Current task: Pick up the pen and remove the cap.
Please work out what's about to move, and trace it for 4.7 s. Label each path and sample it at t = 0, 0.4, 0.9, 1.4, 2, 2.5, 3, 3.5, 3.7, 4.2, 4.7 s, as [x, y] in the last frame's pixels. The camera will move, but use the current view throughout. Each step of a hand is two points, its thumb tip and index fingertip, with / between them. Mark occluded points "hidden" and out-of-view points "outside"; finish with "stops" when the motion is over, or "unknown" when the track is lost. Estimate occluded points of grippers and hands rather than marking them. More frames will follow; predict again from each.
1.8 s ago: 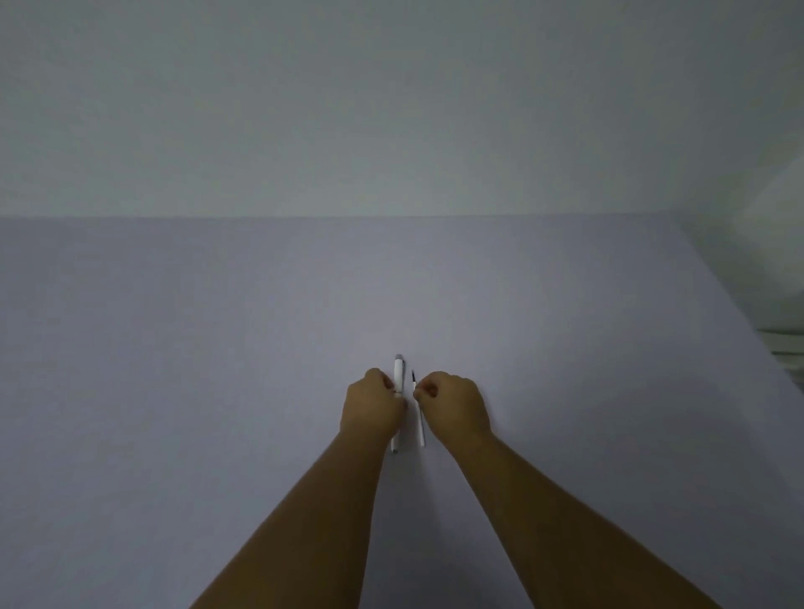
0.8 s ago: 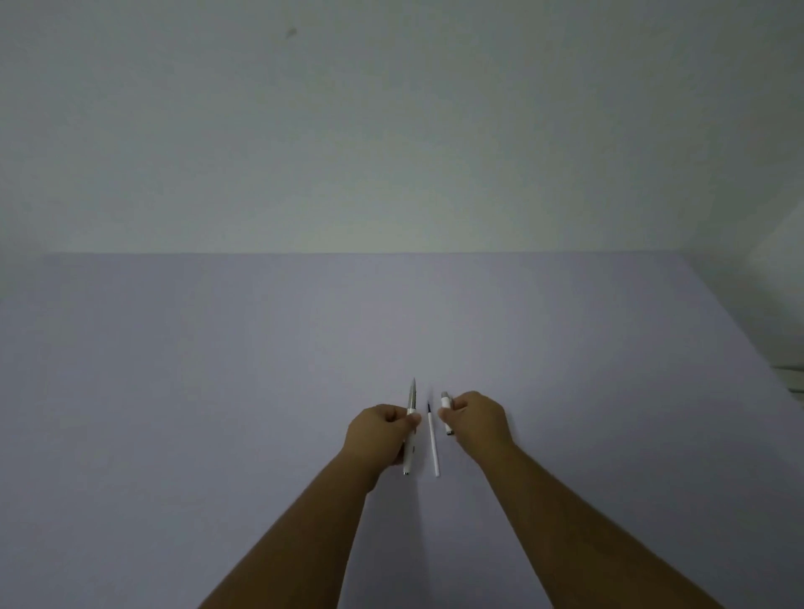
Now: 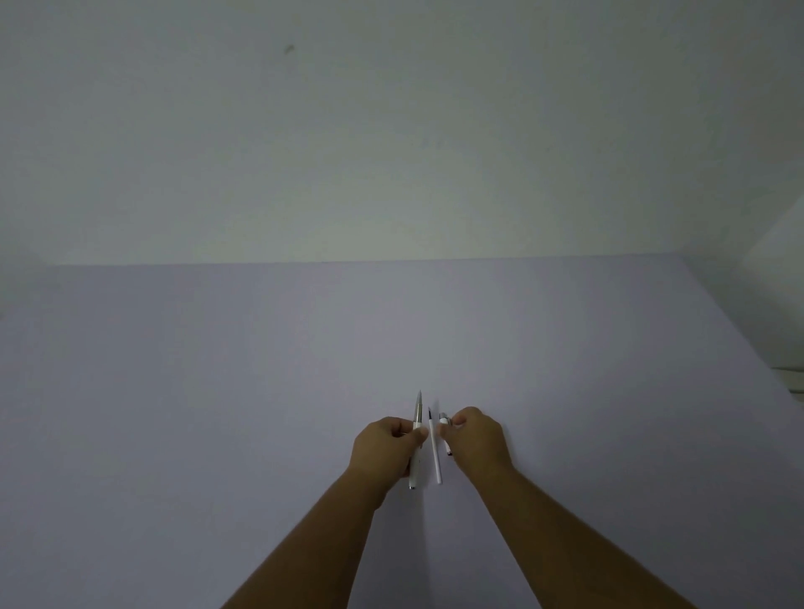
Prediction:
white pen barrel: [415, 455] [419, 445] [417, 442] [426, 418] [426, 418] [423, 419] [420, 421] [420, 424] [413, 451] [408, 454] [411, 467]
metal pen tip section: [418, 407] [433, 395] [435, 391] [439, 392] [436, 394] [434, 397] [428, 403] [433, 397] [433, 394] [481, 355] [463, 444]
clear refill with dark ink: hidden hidden hidden hidden hidden hidden hidden hidden hidden [426, 395] [415, 414]
left hand: [420, 426]/[420, 436] [430, 414]/[429, 433] [428, 407]/[429, 425] [428, 409]/[426, 427] [425, 409]/[422, 426] [424, 409]/[422, 422] [421, 409]/[419, 422] [421, 416]/[420, 432] [424, 419]/[424, 411] [420, 416]/[420, 411] [417, 434]/[416, 431]
right hand: [441, 419]/[451, 427] [418, 391]/[430, 410] [426, 392]/[419, 387] [424, 395]/[424, 391] [427, 395]/[423, 389] [422, 393]/[423, 391] [420, 386]/[422, 387] [433, 393]/[421, 384] [438, 389]/[422, 379] [474, 348]/[477, 336] [465, 434]/[460, 430]

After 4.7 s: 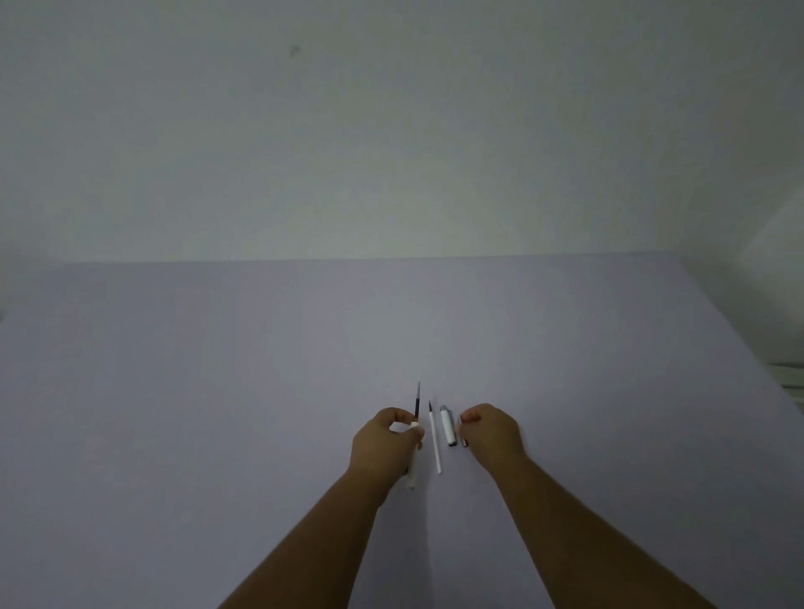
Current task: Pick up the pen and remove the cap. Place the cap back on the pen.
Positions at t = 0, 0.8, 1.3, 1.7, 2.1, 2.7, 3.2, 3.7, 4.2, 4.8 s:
white pen barrel: [413, 455] [431, 451] [422, 453] [413, 449] [396, 451] [406, 429] [418, 425] [405, 426] [410, 426] [421, 428]
metal pen tip section: [464, 434] [457, 430] [457, 430] [457, 430] [457, 430] [457, 430] [457, 430] [457, 433] [453, 410] [448, 381]
white refill with black tip: [435, 438] [435, 438] [435, 438] [435, 438] [429, 429] [428, 393] [430, 404] [411, 403] [416, 405] [431, 409]
clear refill with dark ink: [417, 404] [446, 394] [470, 440] [463, 439] stops
left hand: [418, 425]/[418, 421] [440, 422]/[437, 415] [428, 434]/[423, 424] [420, 433]/[415, 425] [405, 432]/[394, 426] [411, 428]/[409, 420] [424, 426]/[422, 416] [412, 424]/[411, 405] [416, 426]/[415, 407] [425, 428]/[428, 412]
right hand: [465, 425]/[460, 422] [448, 383]/[445, 388] [463, 418]/[472, 437] [464, 408]/[465, 420] [440, 419]/[437, 414] [432, 386]/[429, 393] [433, 379]/[435, 392] [465, 413]/[467, 430] [453, 413]/[463, 428] [456, 368]/[451, 371]

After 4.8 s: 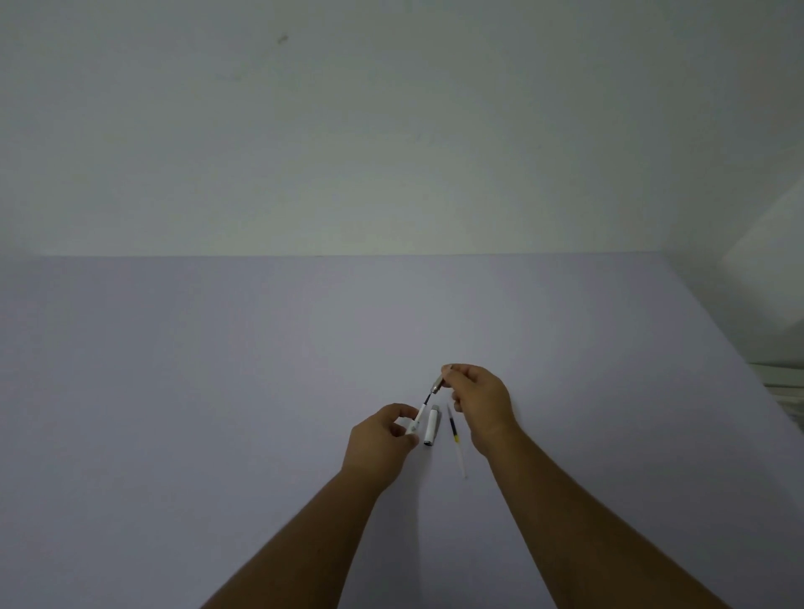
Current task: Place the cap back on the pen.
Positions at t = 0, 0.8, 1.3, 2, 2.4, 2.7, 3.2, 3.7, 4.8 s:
white pen barrel: [411, 429] [418, 426] [421, 417] [428, 410] stops
metal pen tip section: [438, 382] [427, 410] [435, 402] [445, 394] [445, 385] [440, 386] [440, 385] [445, 388] [437, 388]
left hand: [415, 429]/[418, 413] [421, 429]/[421, 419] [424, 423]/[424, 413] [431, 415]/[426, 403] [428, 408]/[425, 397] [423, 407]/[419, 396] [422, 408]/[418, 397] [428, 407]/[425, 397] [426, 411]/[422, 404]
right hand: [446, 369]/[441, 372] [422, 388]/[435, 404] [425, 385]/[432, 400] [429, 379]/[438, 398] [431, 381]/[434, 390] [428, 380]/[432, 394] [431, 378]/[427, 383] [429, 374]/[436, 393] [430, 376]/[431, 385]

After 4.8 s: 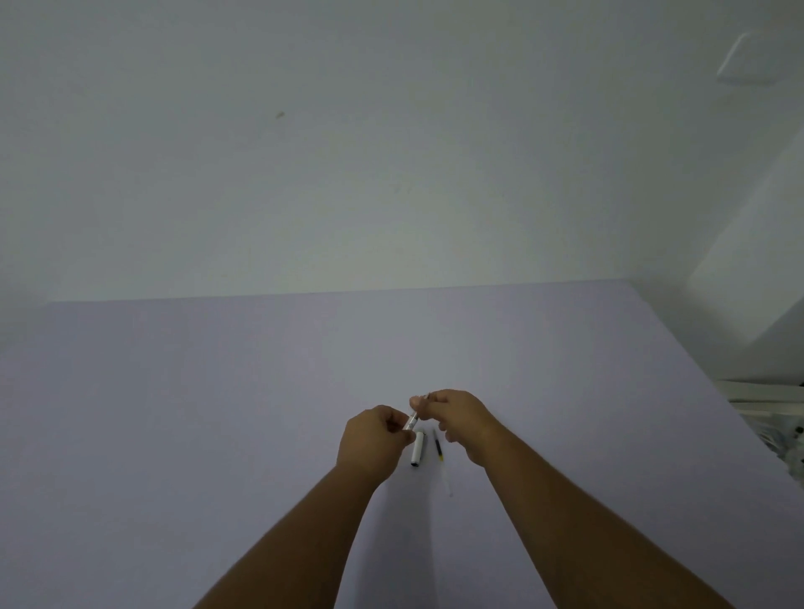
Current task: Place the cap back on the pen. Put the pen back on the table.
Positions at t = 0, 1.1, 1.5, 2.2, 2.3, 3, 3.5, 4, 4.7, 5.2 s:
white pen barrel: [408, 426] [379, 438] [389, 447] [402, 459] [406, 456] [408, 451] [411, 451] [418, 479] stops
white pen cap: [417, 448] [415, 410] [422, 419] [431, 436] [426, 440] [428, 436] [427, 427] [415, 429] stops
metal pen tip section: [418, 408] [390, 420] [401, 433] [414, 448] hidden hidden hidden hidden hidden hidden
left hand: [410, 430]/[406, 424] [381, 442]/[380, 438] [390, 452]/[391, 446] [402, 461]/[403, 454] [406, 459]/[407, 452] [409, 451]/[409, 443] [413, 454]/[413, 446] [422, 458]/[418, 454] [420, 455]/[410, 451] [420, 456]/[408, 452]
right hand: [412, 398]/[414, 406] [422, 407]/[415, 409] [431, 414]/[421, 413] [439, 424]/[429, 422] [431, 428]/[423, 424] [426, 415]/[432, 425] [431, 392]/[434, 408] [447, 451]/[448, 456] [435, 454]/[435, 465] [437, 457]/[438, 468]

